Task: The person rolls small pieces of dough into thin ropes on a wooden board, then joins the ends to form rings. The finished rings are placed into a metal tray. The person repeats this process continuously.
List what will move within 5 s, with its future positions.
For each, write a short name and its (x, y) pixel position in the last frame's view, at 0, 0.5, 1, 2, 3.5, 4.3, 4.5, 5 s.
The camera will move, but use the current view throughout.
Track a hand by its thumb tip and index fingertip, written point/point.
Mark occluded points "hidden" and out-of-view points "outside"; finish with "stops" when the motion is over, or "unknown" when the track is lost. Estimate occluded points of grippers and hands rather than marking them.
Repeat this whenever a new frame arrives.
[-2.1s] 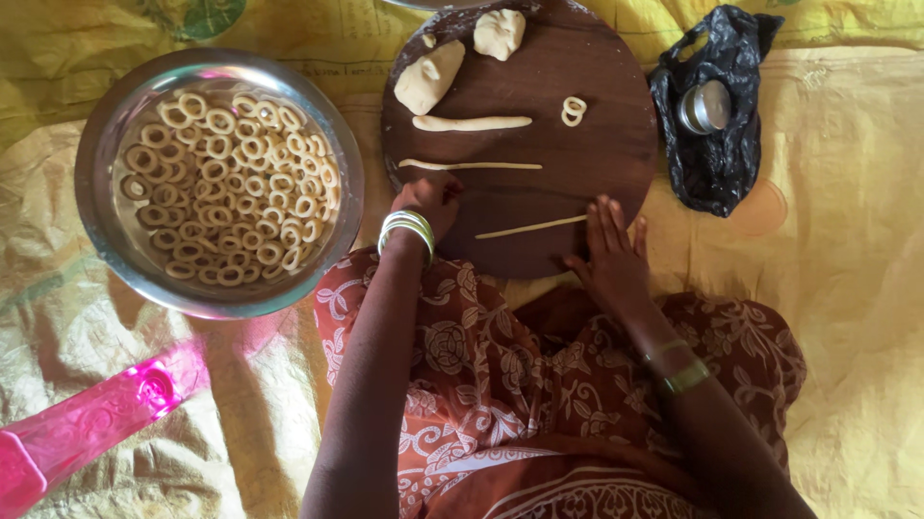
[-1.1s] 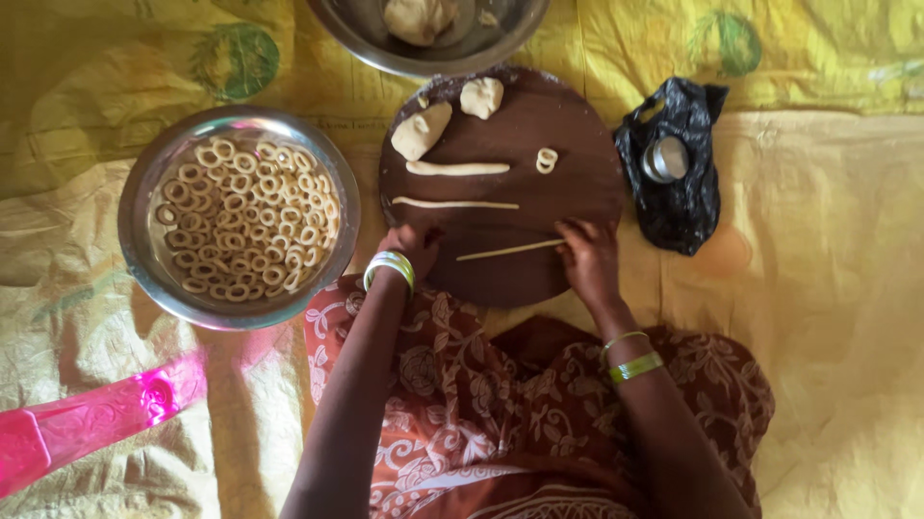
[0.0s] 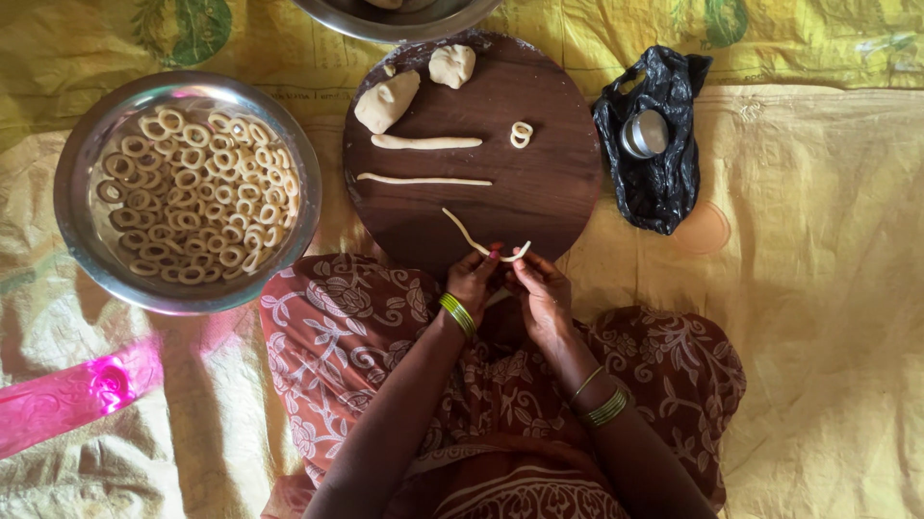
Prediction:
thin dough rope: (481, 248) (496, 239) (478, 244) (492, 236) (520, 228) stops
small dough ring: hidden hidden hidden hidden (459, 236) (487, 246) stops
left hand: (495, 254)/(502, 248) (492, 242)/(495, 232) (484, 246)/(488, 239) (489, 251)/(488, 232) (452, 230)/(429, 208) (476, 239)/(471, 219) (477, 237)/(472, 216) (477, 244)/(461, 211)
right hand: (518, 262)/(517, 250) (536, 259)/(535, 245) (519, 258)/(521, 249) (507, 262)/(505, 248) (484, 245)/(487, 228) (498, 249)/(493, 233) stops

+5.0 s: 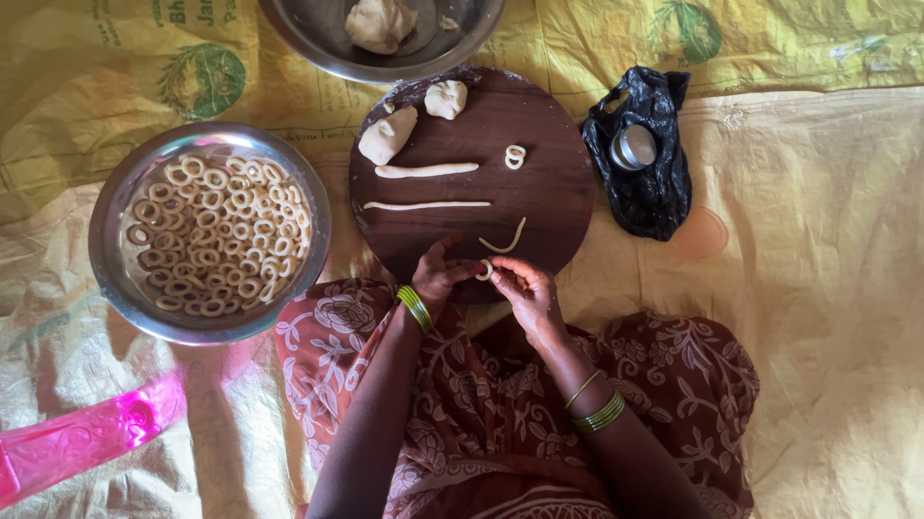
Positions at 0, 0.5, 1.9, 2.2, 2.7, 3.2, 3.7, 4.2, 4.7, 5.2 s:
small dough ring: (484, 270) (486, 271) (491, 273) (492, 268) (493, 265) (492, 264) (482, 273) (493, 284) (557, 175) (527, 182)
left hand: (475, 267)/(459, 236) (480, 260)/(451, 228) (490, 269)/(462, 226) (477, 254)/(459, 230) (483, 262)/(460, 234) (480, 260)/(459, 227) (439, 236)/(485, 244) (454, 238)/(477, 242) (448, 233)/(465, 236) (441, 233)/(461, 233)
right hand: (494, 275)/(491, 259) (493, 280)/(492, 261) (496, 277)/(496, 258) (501, 275)/(499, 258) (503, 269)/(500, 256) (501, 271)/(501, 255) (526, 257)/(528, 244) (495, 284)/(493, 271) (564, 182)/(570, 170) (543, 239)/(534, 222)

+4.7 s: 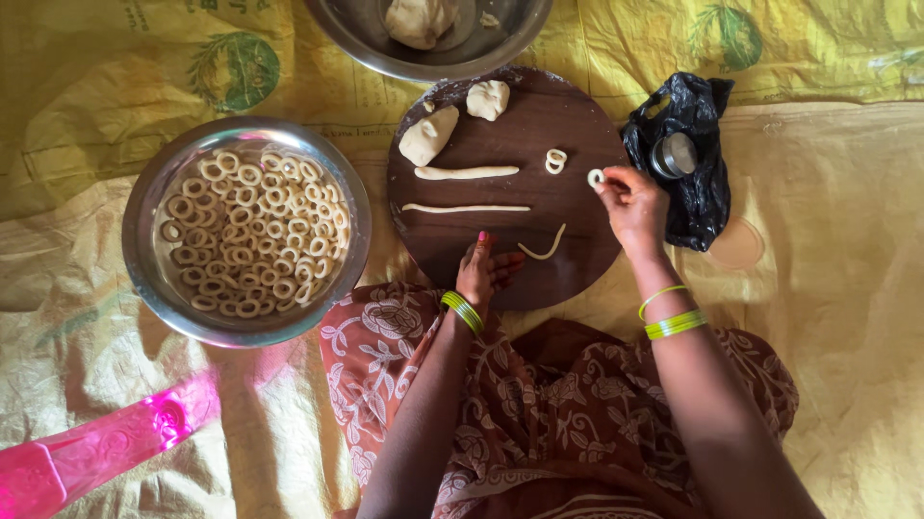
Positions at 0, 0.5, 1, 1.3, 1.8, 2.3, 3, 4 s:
thin dough rope: (547, 255) (547, 255) (542, 272) (542, 279) (536, 271) (532, 271) (544, 282) (544, 280)
small dough ring: (596, 179) (566, 184) stops
left hand: (482, 233)/(495, 236) (475, 232)/(492, 233) (541, 285)/(549, 289) (535, 274)/(544, 271) (532, 275)/(538, 269) (520, 267)/(528, 262) (530, 272)/(528, 261) (534, 270)/(531, 255)
right hand: (603, 185)/(610, 174) (577, 242)/(569, 225) (564, 281)/(559, 272) (560, 292)/(560, 275) (558, 284)/(560, 271) (552, 292)/(553, 277) (561, 281)/(566, 269) (551, 285)/(550, 274)

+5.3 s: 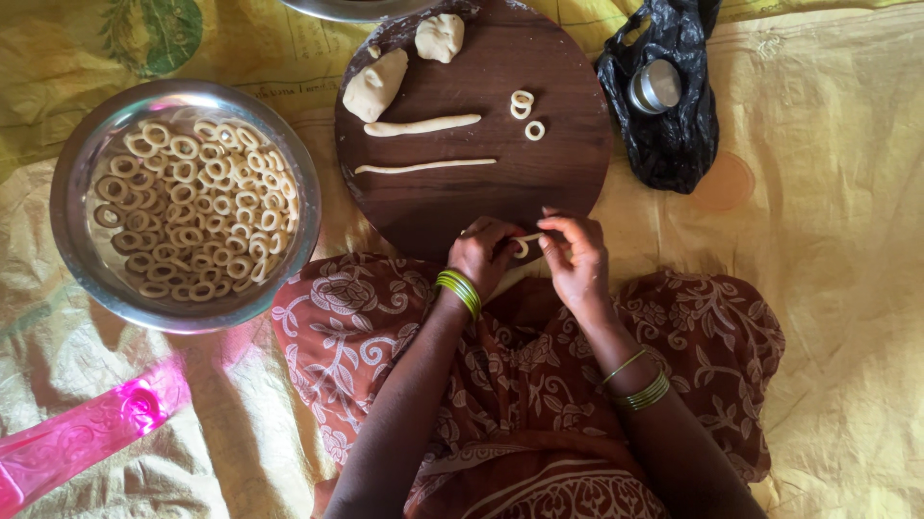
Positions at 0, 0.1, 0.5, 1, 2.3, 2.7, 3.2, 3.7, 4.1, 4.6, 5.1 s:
thin dough rope: (523, 245) (522, 245) (519, 252) (510, 236) (517, 239) (511, 238) (519, 240) (538, 229) (552, 141) (539, 140) (539, 140)
small dough scrap: hidden hidden hidden (540, 243) (549, 241) (543, 241) (549, 242) (544, 232) (539, 225) (534, 215) (518, 192)
left hand: (514, 245)/(517, 232) (516, 244)/(519, 231) (512, 242)/(510, 234) (503, 233)/(497, 212) (507, 237)/(495, 208) (502, 233)/(503, 209) (504, 233)/(496, 204) (512, 239)/(493, 216) (495, 235)/(483, 219) (494, 230)/(487, 217) (482, 213)/(478, 200)
right hand: (541, 239)/(542, 224) (534, 245)/(533, 224) (534, 253)/(528, 241) (524, 254)/(523, 233) (531, 246)/(529, 221) (528, 247)/(527, 233) (532, 241)/(533, 231) (545, 230)/(546, 219) (562, 148)/(565, 138) (547, 226)/(554, 188) (520, 196)/(526, 179)

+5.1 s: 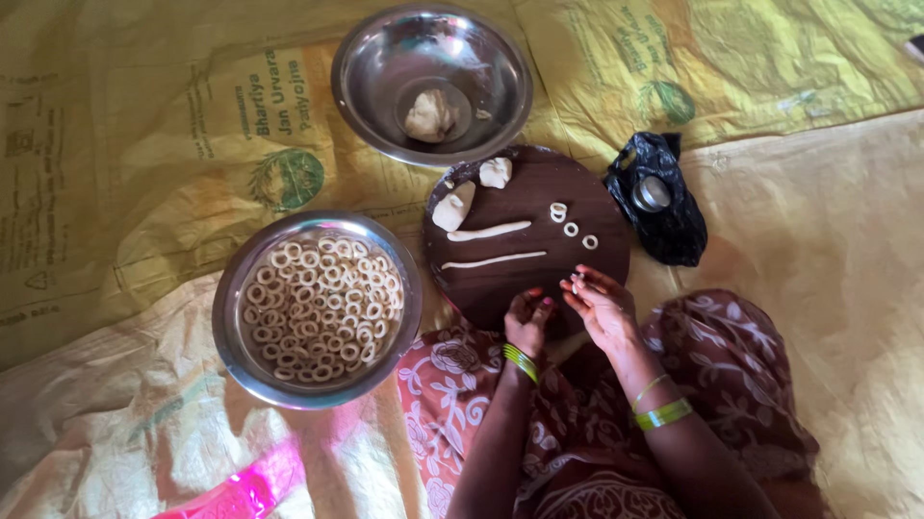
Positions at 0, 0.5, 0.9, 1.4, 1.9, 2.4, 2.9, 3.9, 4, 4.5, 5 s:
left hand: (547, 302)/(540, 293) (542, 316)/(531, 304) (499, 353)/(491, 328) (500, 332)/(491, 321) (492, 327)/(483, 323) (495, 328)/(485, 318) (482, 341)/(471, 333) (484, 336)/(467, 334) (491, 330)/(476, 320) (498, 332)/(478, 314) (514, 265)/(518, 263)
right hand: (581, 284)/(582, 270) (568, 271)/(568, 260) (520, 236)/(515, 219) (481, 195)/(476, 175) (459, 227)/(443, 201) (461, 224)/(444, 201) (526, 192)/(520, 175) (569, 260)/(566, 254) (569, 264)/(565, 256) (538, 268)/(539, 265) (564, 299)/(559, 291)

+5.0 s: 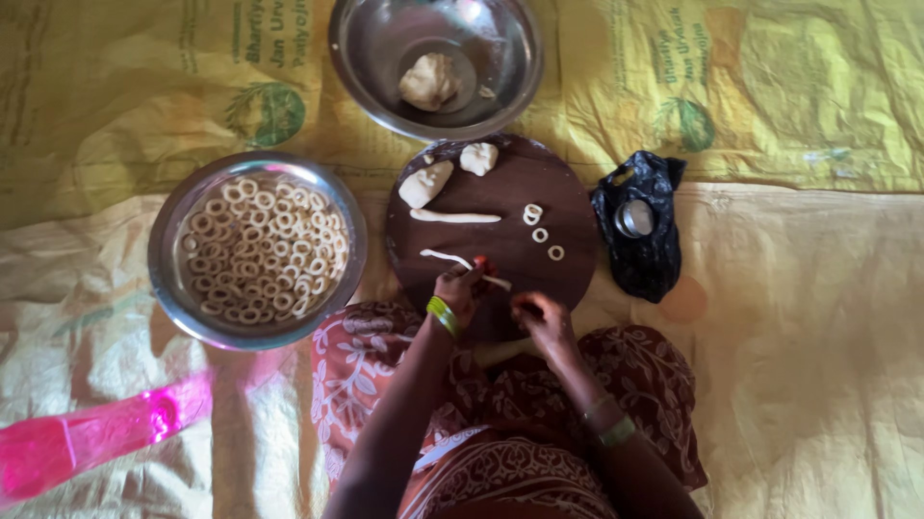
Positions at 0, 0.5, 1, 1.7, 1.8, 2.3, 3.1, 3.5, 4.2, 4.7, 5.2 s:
long thin dough rope: (466, 265) (472, 279) (485, 287) (507, 285) (508, 289) (510, 282) (505, 294) (495, 307) (498, 289) (502, 267) (502, 267)
small dough ring: hidden hidden hidden hidden hidden hidden hidden hidden (474, 292) (479, 320) (493, 304)
left hand: (477, 265)/(482, 263) (486, 286)/(491, 265) (473, 285)/(487, 278) (500, 277)/(506, 269) (505, 277)/(509, 268) (505, 285)/(512, 276) (498, 307)/(500, 292) (486, 297)/(479, 255) (467, 283)/(452, 252) (478, 312)/(466, 263) (482, 294)/(474, 272)
right hand: (514, 312)/(513, 302) (524, 300)/(523, 282) (530, 298)/(528, 286) (546, 291)/(547, 276) (541, 292)/(539, 283) (538, 299)/(528, 286) (511, 312)/(519, 271) (498, 315)/(495, 296) (508, 282)/(503, 268) (492, 308)/(484, 303) (514, 312)/(505, 290)

